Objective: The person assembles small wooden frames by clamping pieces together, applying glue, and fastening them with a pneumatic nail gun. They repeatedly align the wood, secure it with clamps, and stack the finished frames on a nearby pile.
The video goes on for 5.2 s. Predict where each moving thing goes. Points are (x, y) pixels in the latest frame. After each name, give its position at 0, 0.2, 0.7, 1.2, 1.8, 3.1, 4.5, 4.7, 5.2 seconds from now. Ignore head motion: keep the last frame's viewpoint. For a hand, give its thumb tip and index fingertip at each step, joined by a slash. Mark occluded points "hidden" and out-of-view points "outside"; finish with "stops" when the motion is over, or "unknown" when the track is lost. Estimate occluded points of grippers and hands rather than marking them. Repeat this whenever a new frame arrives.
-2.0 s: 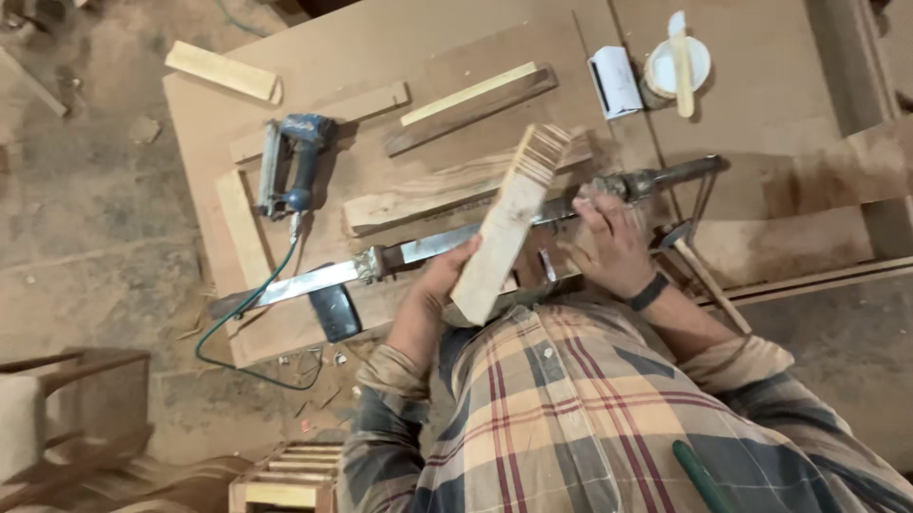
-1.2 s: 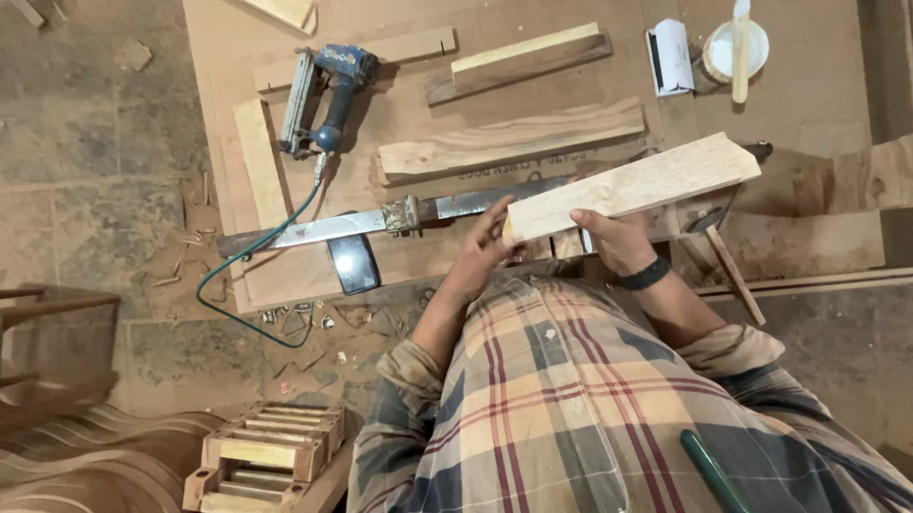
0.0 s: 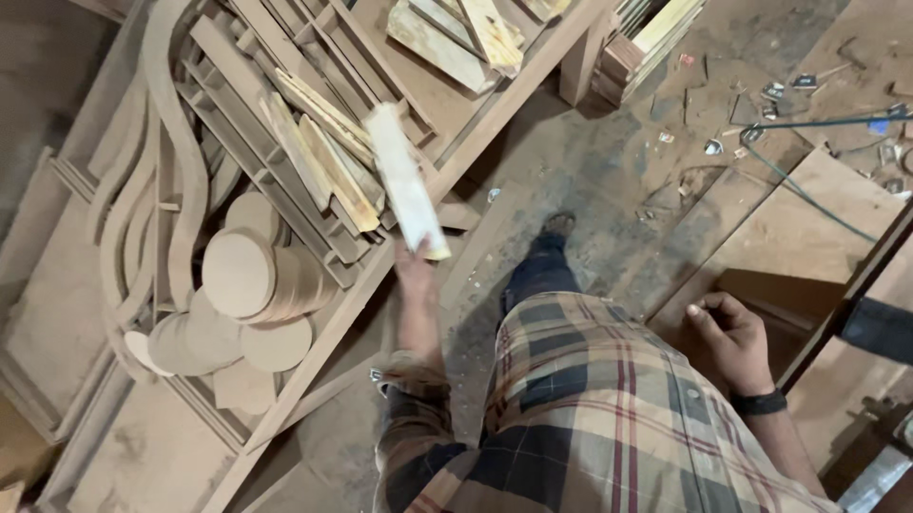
pale whitish wooden slat: (407, 181) (329, 151) (303, 150) hidden hidden hidden hidden hidden hidden
yellowish wooden slat: (488, 29) (488, 29) (477, 24) (697, 58) (737, 457) outside outside outside outside
left hand: (429, 232)/(418, 225) (369, 176)/(334, 180) (513, 57)/(469, 37) (592, 91)/(677, 97) (692, 377)/(774, 395) (670, 421)/(703, 439) (678, 455)/(743, 482) (676, 449)/(748, 502) (669, 456)/(754, 508)
right hand: (689, 311)/(689, 311) (676, 272)/(676, 275) (656, 258)/(660, 256) (674, 291)/(686, 287) (741, 439)/(800, 457) outside outside outside outside

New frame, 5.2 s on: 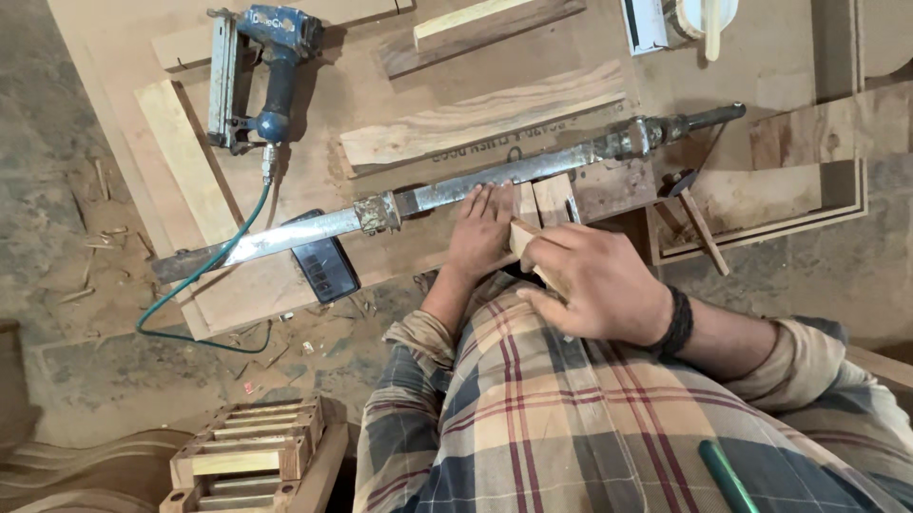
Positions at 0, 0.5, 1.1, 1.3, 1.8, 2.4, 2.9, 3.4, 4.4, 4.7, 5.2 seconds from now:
yellowish wooden slat: (535, 254) (526, 243) (535, 257) (539, 250) (540, 241) (546, 228) (543, 232) (526, 222) (526, 263) (524, 232) (520, 217)
wooden-handled hammer: (699, 221) (699, 221) (693, 212) (691, 217) (679, 250) (653, 241) (637, 250) (663, 183) (542, 193) (552, 131) (560, 180)
left hand: (527, 253)/(505, 182) (517, 243)/(504, 195) (548, 286)/(539, 215) (557, 281)/(548, 213) (551, 271)/(544, 204) (549, 261)/(540, 194) (552, 264)/(547, 199) (519, 263)/(503, 194) (506, 251)/(494, 250) (507, 247)/(500, 240) (501, 253)/(495, 226)
right hand: (525, 306)/(531, 273) (529, 264)/(537, 245) (672, 229)/(706, 206) (693, 235)/(703, 228) (731, 277)/(730, 248) (743, 290)/(714, 267) (729, 285)/(706, 257) (698, 234)/(680, 189) (582, 176)/(553, 162) (580, 154)/(559, 131) (601, 200)/(577, 172)

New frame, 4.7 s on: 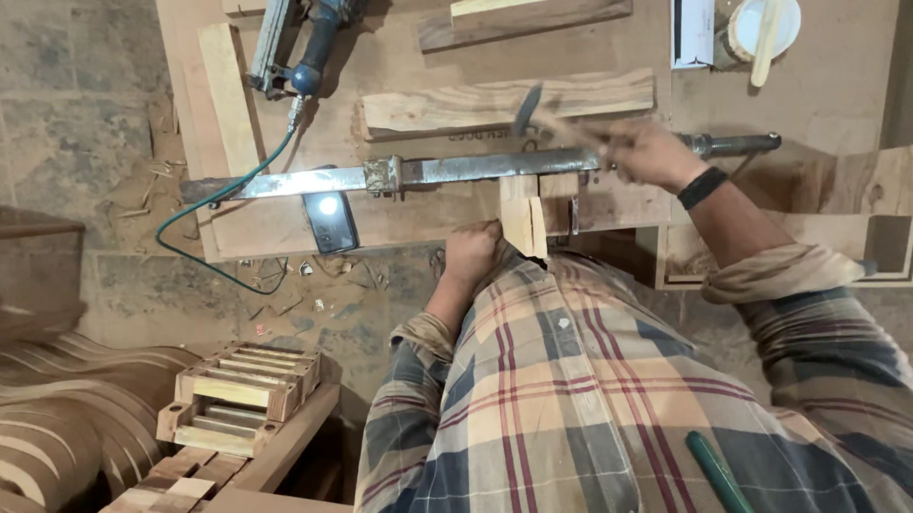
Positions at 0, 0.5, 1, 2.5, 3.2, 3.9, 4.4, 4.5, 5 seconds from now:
yellowish wooden slat: (525, 225) (525, 210) (528, 212) (493, 242) (496, 244) (521, 234) (524, 226) (524, 226) hidden
wooden-handled hammer: (573, 133) (565, 178) (637, 235) (747, 207) stops
thick pinkish wooden block: (559, 202) (559, 202) (559, 202) (559, 202) (616, 214) (649, 204) (532, 216) (534, 214) (537, 229)
left hand: (505, 236)/(500, 229) (500, 242)/(499, 215) (549, 245)/(542, 182) (521, 254)/(511, 207) (507, 254)/(502, 205) (507, 248)/(517, 181) (527, 258)/(534, 188) (525, 258)/(533, 187) (526, 262)/(528, 193)
right hand: (593, 158)/(579, 133) (597, 203)/(578, 171) (717, 258)/(683, 241) (588, 251)/(605, 196) (584, 247)/(614, 184) (626, 263)/(695, 152) (582, 277)/(566, 151) (579, 272)/(556, 152) (544, 284)/(529, 170)

